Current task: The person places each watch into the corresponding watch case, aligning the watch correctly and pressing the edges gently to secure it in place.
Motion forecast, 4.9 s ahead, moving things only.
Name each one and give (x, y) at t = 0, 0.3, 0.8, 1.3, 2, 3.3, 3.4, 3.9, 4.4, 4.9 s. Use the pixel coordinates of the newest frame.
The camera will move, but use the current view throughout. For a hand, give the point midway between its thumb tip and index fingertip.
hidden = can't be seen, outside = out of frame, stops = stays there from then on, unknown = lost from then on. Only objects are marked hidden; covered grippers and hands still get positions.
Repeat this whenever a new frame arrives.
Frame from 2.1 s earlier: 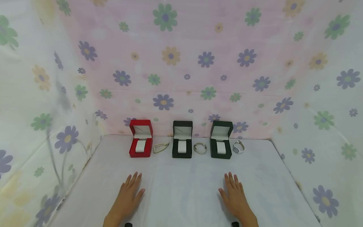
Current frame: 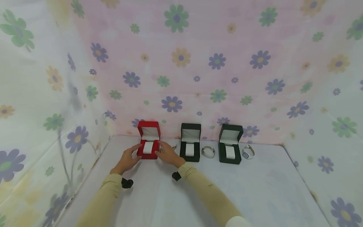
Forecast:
left hand: (138, 150) (138, 149) (144, 146) (145, 147) (145, 147) (144, 146) (144, 146) (143, 146) (143, 145) (144, 142)
right hand: (153, 146) (154, 147) (158, 149) (158, 150) (159, 150) (159, 149) (159, 148) (159, 147) (159, 147) (160, 144)

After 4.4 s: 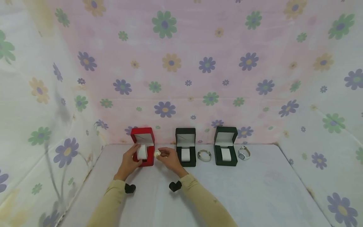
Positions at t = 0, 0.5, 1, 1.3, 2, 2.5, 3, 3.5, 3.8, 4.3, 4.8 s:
white watch cushion: (142, 152) (141, 148) (148, 148) (154, 152) (174, 167) (183, 173) (189, 174) (191, 171) (194, 170) (197, 170) (198, 168)
gold watch with cream strap: (157, 154) (158, 151) (162, 148) (171, 148) (185, 154) (190, 159) (194, 163) (197, 163) (200, 165) (202, 164) (203, 163)
left hand: (138, 152) (138, 150) (145, 151) (152, 155) (171, 170) (179, 176) (184, 176) (187, 172) (188, 171) (190, 170) (191, 169)
right hand: (154, 153) (155, 151) (159, 147) (166, 146) (181, 152) (187, 157) (191, 159) (195, 161) (196, 164) (197, 169) (200, 168)

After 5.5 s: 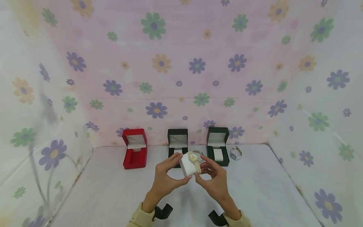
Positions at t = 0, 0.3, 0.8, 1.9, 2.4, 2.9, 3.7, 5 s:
white watch cushion: (190, 164) (189, 162) (190, 172) (190, 183) (189, 184) (190, 186) (191, 191) (192, 190)
gold watch with cream strap: (193, 158) (192, 156) (195, 167) (196, 177) (195, 179) (194, 179) (195, 185) (194, 183)
left hand: (183, 165) (182, 164) (183, 172) (182, 181) (183, 182) (183, 183) (183, 189) (184, 188)
right hand: (194, 165) (195, 167) (195, 173) (191, 182) (189, 183) (189, 185) (191, 190) (188, 189)

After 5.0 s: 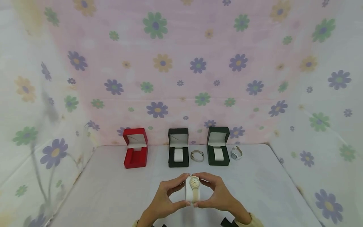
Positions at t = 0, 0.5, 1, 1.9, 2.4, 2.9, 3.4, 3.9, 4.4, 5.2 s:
white watch cushion: (193, 189) (188, 189) (187, 189) (188, 186) (187, 181) (187, 181) (188, 184) (186, 183) (191, 199) (188, 188)
gold watch with cream strap: (195, 183) (189, 182) (188, 182) (189, 179) (189, 174) (189, 176) (189, 181) (186, 181) (184, 199) (187, 183)
left hand: (185, 187) (179, 187) (179, 187) (181, 185) (180, 178) (180, 178) (179, 182) (178, 182) (180, 192) (180, 187)
right hand: (189, 188) (186, 188) (187, 187) (182, 179) (181, 174) (181, 177) (183, 178) (186, 184) (186, 203) (187, 185)

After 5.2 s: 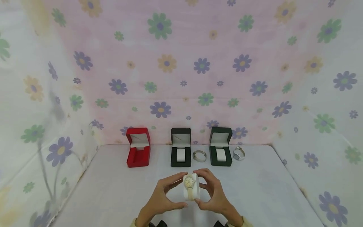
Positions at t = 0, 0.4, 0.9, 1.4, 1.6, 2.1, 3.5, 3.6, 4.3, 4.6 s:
white watch cushion: (191, 187) (189, 187) (187, 185) (182, 186) (179, 190) (168, 190) (142, 163) (142, 162) (138, 153) (137, 151)
gold watch with cream strap: (189, 183) (189, 183) (187, 181) (182, 185) (179, 189) (169, 188) (142, 161) (141, 159) (138, 150) (137, 148)
left hand: (182, 187) (182, 185) (180, 183) (176, 186) (173, 189) (162, 189) (136, 164) (135, 162) (131, 153) (131, 151)
right hand: (190, 185) (189, 185) (188, 183) (182, 186) (179, 189) (168, 189) (142, 163) (142, 161) (137, 153) (136, 150)

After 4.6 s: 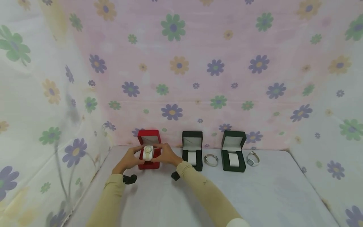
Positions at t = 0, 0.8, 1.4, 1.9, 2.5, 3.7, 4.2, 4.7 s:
left hand: (142, 153) (142, 153) (143, 155) (143, 155) (144, 157) (135, 148) (132, 135) (138, 131)
right hand: (147, 152) (148, 153) (149, 154) (148, 155) (148, 157) (151, 159) (156, 138) (152, 133)

